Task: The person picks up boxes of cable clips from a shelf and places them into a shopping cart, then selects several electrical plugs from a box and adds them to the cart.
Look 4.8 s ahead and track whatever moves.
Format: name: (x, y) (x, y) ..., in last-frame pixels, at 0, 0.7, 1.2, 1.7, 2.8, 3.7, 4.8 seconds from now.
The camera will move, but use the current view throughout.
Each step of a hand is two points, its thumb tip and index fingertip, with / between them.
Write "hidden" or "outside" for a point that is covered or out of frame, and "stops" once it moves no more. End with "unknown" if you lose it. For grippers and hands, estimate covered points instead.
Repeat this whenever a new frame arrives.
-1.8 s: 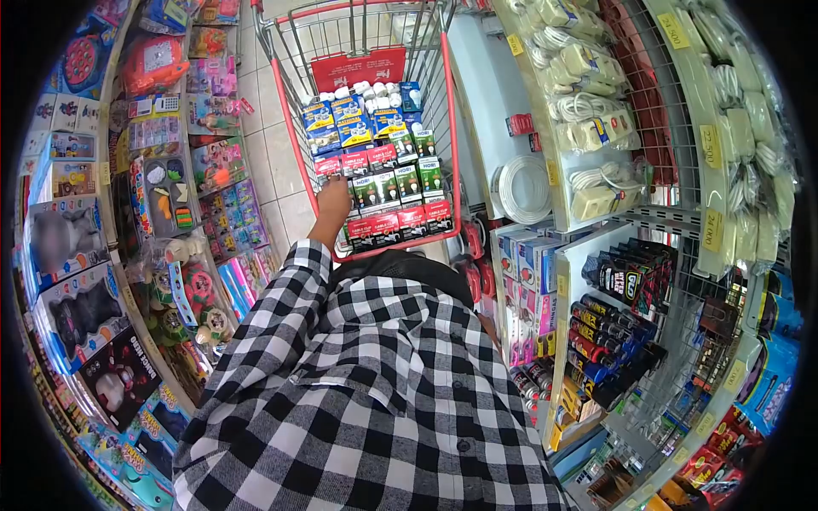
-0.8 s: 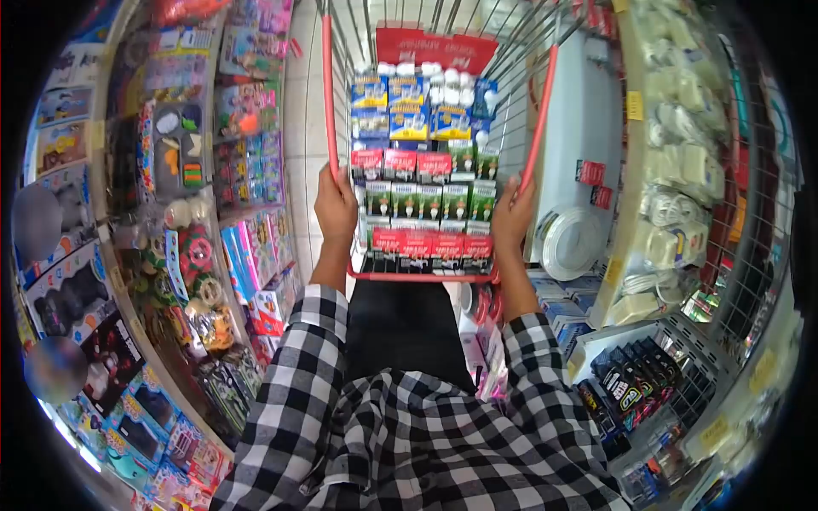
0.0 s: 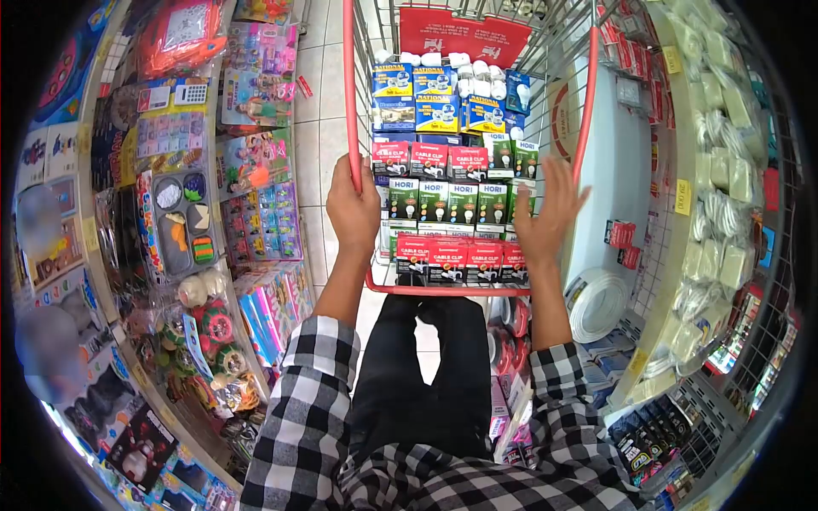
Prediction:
red and black cable clip box: (468, 162) (520, 144) (591, 229) (610, 239) (616, 235) stops
red and black cable clip box: hidden (453, 142) (453, 142) (453, 142) (453, 142) (452, 145) (573, 223)
left hand: (363, 161)/(358, 158) (368, 130)/(362, 134) (372, 130)/(365, 131) (379, 128)/(371, 129) (375, 131)/(364, 130) stops
right hand: (523, 181)/(547, 153) (525, 146)/(531, 124) (604, 238)/(606, 222) (609, 247)/(620, 244) (609, 240)/(621, 237) (470, 151)/(469, 122) (603, 215)/(600, 198)

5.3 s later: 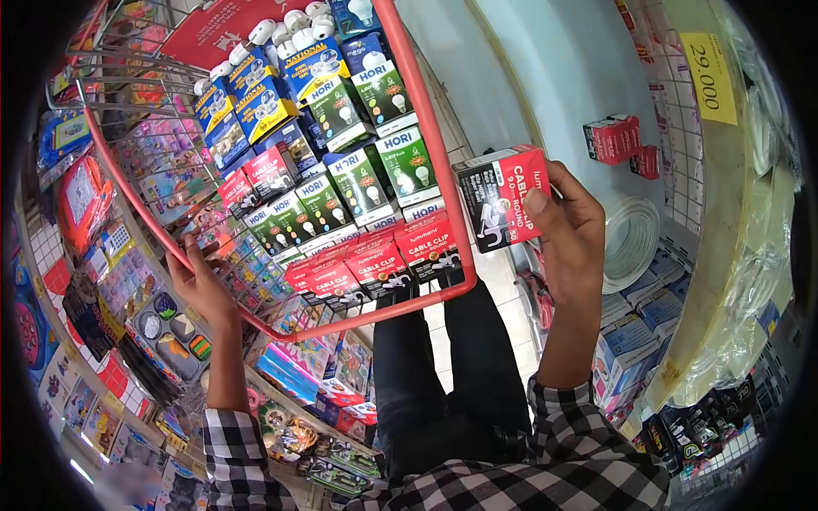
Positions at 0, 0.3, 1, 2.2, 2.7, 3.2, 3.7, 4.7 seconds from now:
red and black cable clip box: (504, 198) (510, 192) (596, 146) (596, 144) (596, 144) (593, 145) stops
red and black cable clip box: (271, 170) (271, 170) (271, 170) (271, 170) (271, 170) (271, 170) (259, 178) (411, 211)
right hand: (525, 195)/(520, 155) (527, 194)/(533, 157) (589, 154)/(607, 146) (588, 152)/(612, 141) (587, 150)/(611, 138) (600, 140)/(626, 133) (252, 188)/(241, 155) (441, 213)/(453, 140)

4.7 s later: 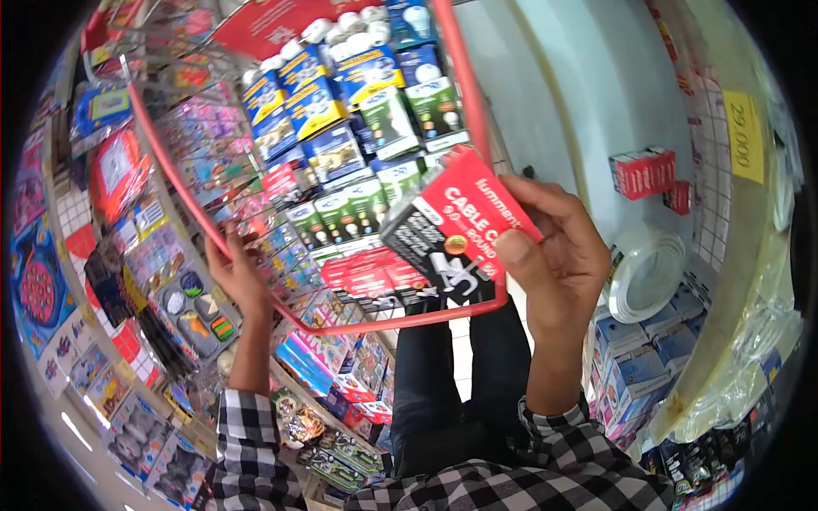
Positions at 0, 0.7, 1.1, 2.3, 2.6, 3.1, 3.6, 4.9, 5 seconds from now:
red-rimmed wire shopping cart: (326, 160) (335, 157) (334, 159) (334, 162) (336, 167) (317, 162) (275, 158) (350, 168) (351, 172)
red and black cable clip box: (460, 230) (552, 224) (606, 196) (615, 181) stops
red and black cable clip box: (284, 183) (284, 183) (284, 183) (284, 183) (284, 183) (284, 183) (299, 195) (647, 239) (661, 236)
left hand: (228, 229)/(231, 221) (229, 226)/(232, 220) (229, 227)/(231, 220) (229, 227)/(231, 218) (230, 227)/(231, 220) (230, 235)/(234, 231) (238, 246)/(237, 239) (251, 236)/(255, 232) (252, 236)/(254, 231)
right hand: (494, 240)/(510, 173) (584, 236)/(594, 208) (612, 213)/(631, 200) (612, 195)/(631, 189) (612, 194)/(631, 190) (379, 211)/(386, 171) (305, 211)/(291, 174) (648, 259)/(664, 246) (660, 253)/(676, 244)

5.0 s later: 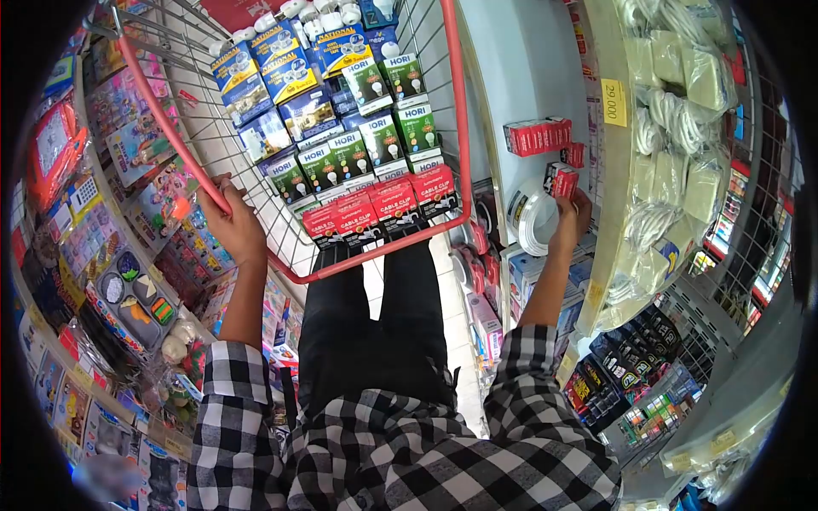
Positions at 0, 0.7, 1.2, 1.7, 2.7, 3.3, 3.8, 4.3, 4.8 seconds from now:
red-rimmed wire shopping cart: (322, 125) (331, 145) (334, 158) (324, 157) (320, 132) stops
red and black cable clip box: (561, 181) (568, 156) stops
red and black cable clip box: (357, 217) (357, 217) (357, 217) (357, 217) (347, 214) (480, 151) (563, 181) (560, 163) (558, 161)
right hand: (561, 193)/(574, 188) (566, 166)/(583, 165) (562, 158)/(589, 151) (559, 160)/(576, 145) (360, 222)/(354, 207) (500, 157)/(502, 131) (569, 189)/(580, 185) (560, 171)/(574, 166) (558, 168)/(574, 162)

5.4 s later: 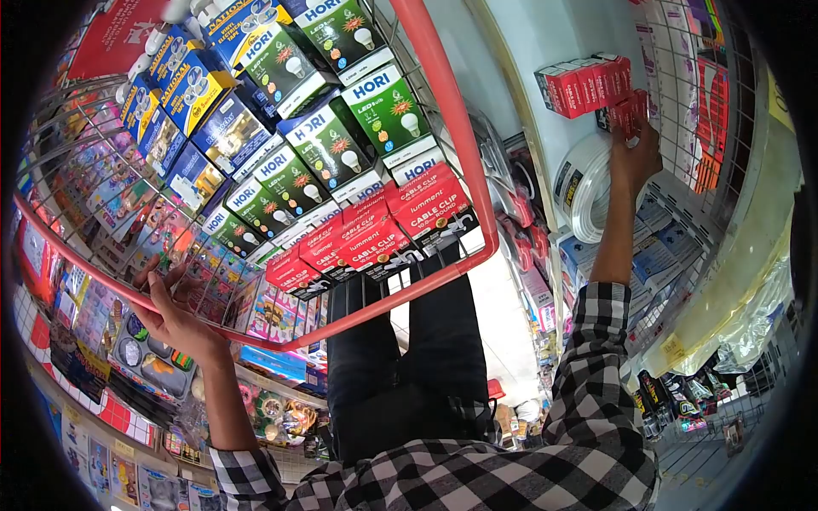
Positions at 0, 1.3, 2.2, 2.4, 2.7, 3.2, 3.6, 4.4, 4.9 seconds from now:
red and black cable clip box: (633, 109) (638, 120) (553, 113) (550, 105) (544, 98) stops
red and black cable clip box: (376, 240) (376, 240) (376, 240) (376, 240) (376, 240) (376, 240) (376, 240) (493, 212) (629, 158)
right hand: (616, 124)/(636, 115) (642, 132)/(646, 140) (578, 123)/(578, 125) (570, 117)/(572, 123) (554, 116)/(577, 130) (559, 120)/(569, 134) (411, 249)/(405, 187) (500, 240)/(539, 150) (637, 162)/(650, 160)

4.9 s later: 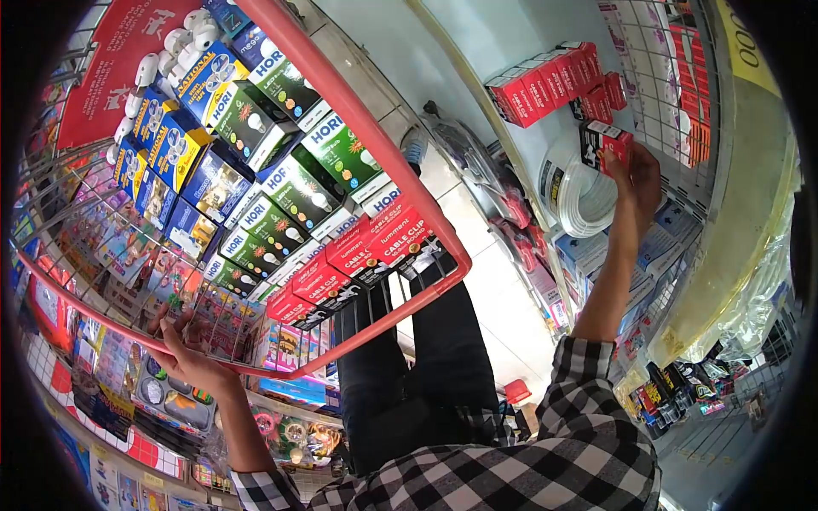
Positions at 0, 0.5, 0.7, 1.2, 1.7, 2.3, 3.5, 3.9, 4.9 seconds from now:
red-rimmed wire shopping cart: (227, 198) (230, 203) (229, 203) (229, 202) (224, 210) (216, 210) (226, 195) (228, 198) (218, 200)
red and black cable clip box: (606, 147) (585, 117) stops
red and black cable clip box: (404, 236) (404, 236) (404, 236) (404, 236) (404, 236) (344, 324) (575, 142) (573, 127) (526, 130)
right hand: (613, 151)/(628, 145) (582, 120)/(604, 108) (579, 118)/(601, 107) (575, 120)/(600, 109) (374, 298)/(337, 261) (374, 341)/(338, 297) (576, 149)/(597, 138) (569, 129)/(591, 121) (397, 312)/(369, 288)

